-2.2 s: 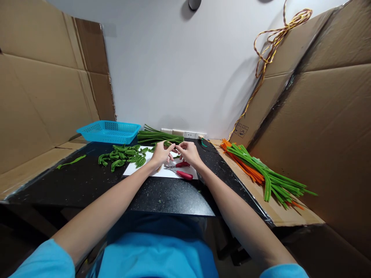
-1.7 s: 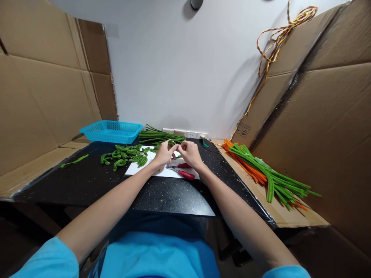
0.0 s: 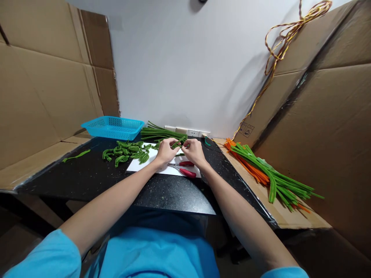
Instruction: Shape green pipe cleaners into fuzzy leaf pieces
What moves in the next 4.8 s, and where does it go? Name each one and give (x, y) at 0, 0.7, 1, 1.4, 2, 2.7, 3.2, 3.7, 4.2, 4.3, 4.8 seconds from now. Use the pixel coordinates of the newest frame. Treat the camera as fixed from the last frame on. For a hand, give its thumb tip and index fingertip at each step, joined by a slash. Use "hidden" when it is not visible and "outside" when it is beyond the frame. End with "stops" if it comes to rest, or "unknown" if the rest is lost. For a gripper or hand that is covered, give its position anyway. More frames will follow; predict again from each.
left hand: (179, 147)/(181, 145) (179, 144)/(179, 142) (178, 141)/(177, 140) (179, 141)/(178, 141) (178, 139)/(176, 138) (181, 140)/(174, 141) (181, 140)/(180, 142) (181, 142)/(179, 143) (181, 142)/(179, 142) (181, 142)/(179, 142) (177, 139)/(177, 140)
right hand: (184, 147)/(182, 149) (183, 143)/(181, 144) (181, 142)/(181, 145) (183, 138)/(184, 136) (180, 141)/(180, 143) (180, 140)/(182, 141) (181, 140)/(182, 139) (179, 141)/(180, 141) (179, 139)/(181, 145) (178, 139)/(181, 146) (180, 143)/(179, 144)

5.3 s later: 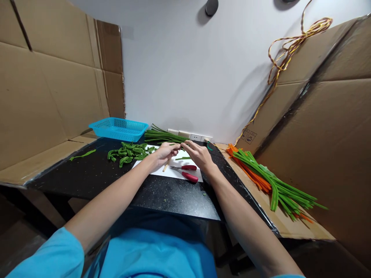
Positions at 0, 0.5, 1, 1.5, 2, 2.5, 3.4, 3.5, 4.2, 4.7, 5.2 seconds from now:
right hand: (187, 149)/(180, 145) (186, 148)/(183, 149) (186, 146)/(182, 144) (186, 148)/(183, 147) (184, 148)/(182, 151) (184, 148)/(182, 150) (183, 144)/(187, 152) (184, 145)/(187, 152) (184, 147)/(185, 153) (182, 145)/(184, 151) (185, 149)/(182, 147)

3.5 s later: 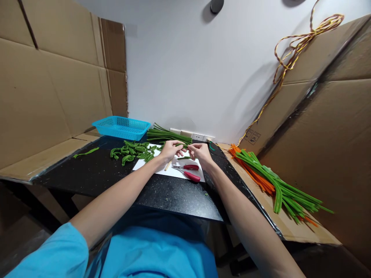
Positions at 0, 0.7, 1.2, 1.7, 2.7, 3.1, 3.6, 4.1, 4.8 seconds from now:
right hand: (186, 144)/(189, 152) (186, 146)/(187, 152) (185, 144)/(186, 151) (187, 148)/(184, 146) (187, 147)/(186, 151) (185, 144)/(189, 151) (187, 143)/(189, 149) (187, 147)/(185, 145) (185, 147)/(184, 152)

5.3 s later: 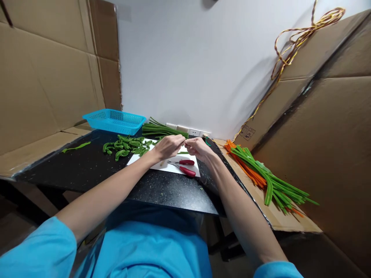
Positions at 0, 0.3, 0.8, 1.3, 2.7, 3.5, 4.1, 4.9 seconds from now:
left hand: (183, 144)/(184, 146) (183, 141)/(183, 144) (185, 143)/(186, 144) (186, 140)/(186, 142) (184, 141)/(176, 145) (187, 140)/(183, 143) (185, 140)/(181, 147) (188, 146)/(183, 147)
right hand: (182, 142)/(188, 147) (182, 142)/(186, 146) (184, 137)/(184, 143) (185, 138)/(191, 143) (183, 141)/(190, 148) (185, 140)/(189, 148) (190, 138)/(193, 145) (185, 138)/(193, 147)

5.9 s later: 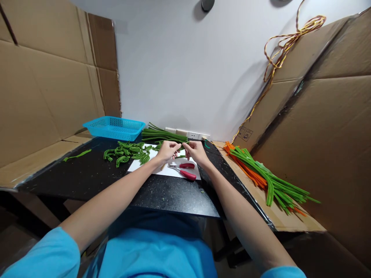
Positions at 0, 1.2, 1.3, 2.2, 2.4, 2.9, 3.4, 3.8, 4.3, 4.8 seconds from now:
right hand: (180, 143)/(187, 153) (180, 146)/(183, 149) (180, 146)/(184, 150) (183, 144)/(181, 147) (181, 146)/(179, 147) (180, 146)/(178, 146) (180, 144)/(184, 151) (181, 142)/(185, 149) (183, 140)/(185, 146) (179, 145)/(183, 151)

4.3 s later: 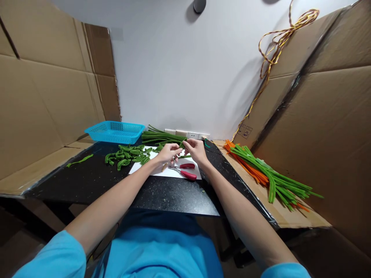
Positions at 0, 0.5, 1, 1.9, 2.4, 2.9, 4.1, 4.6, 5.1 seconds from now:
left hand: (185, 149)/(180, 153) (184, 151)/(179, 154) (184, 151)/(181, 155) (182, 143)/(180, 145) (183, 142)/(180, 145) (185, 145)/(182, 148) (186, 151)/(185, 146) (187, 152)/(184, 145) (182, 145)/(182, 147)

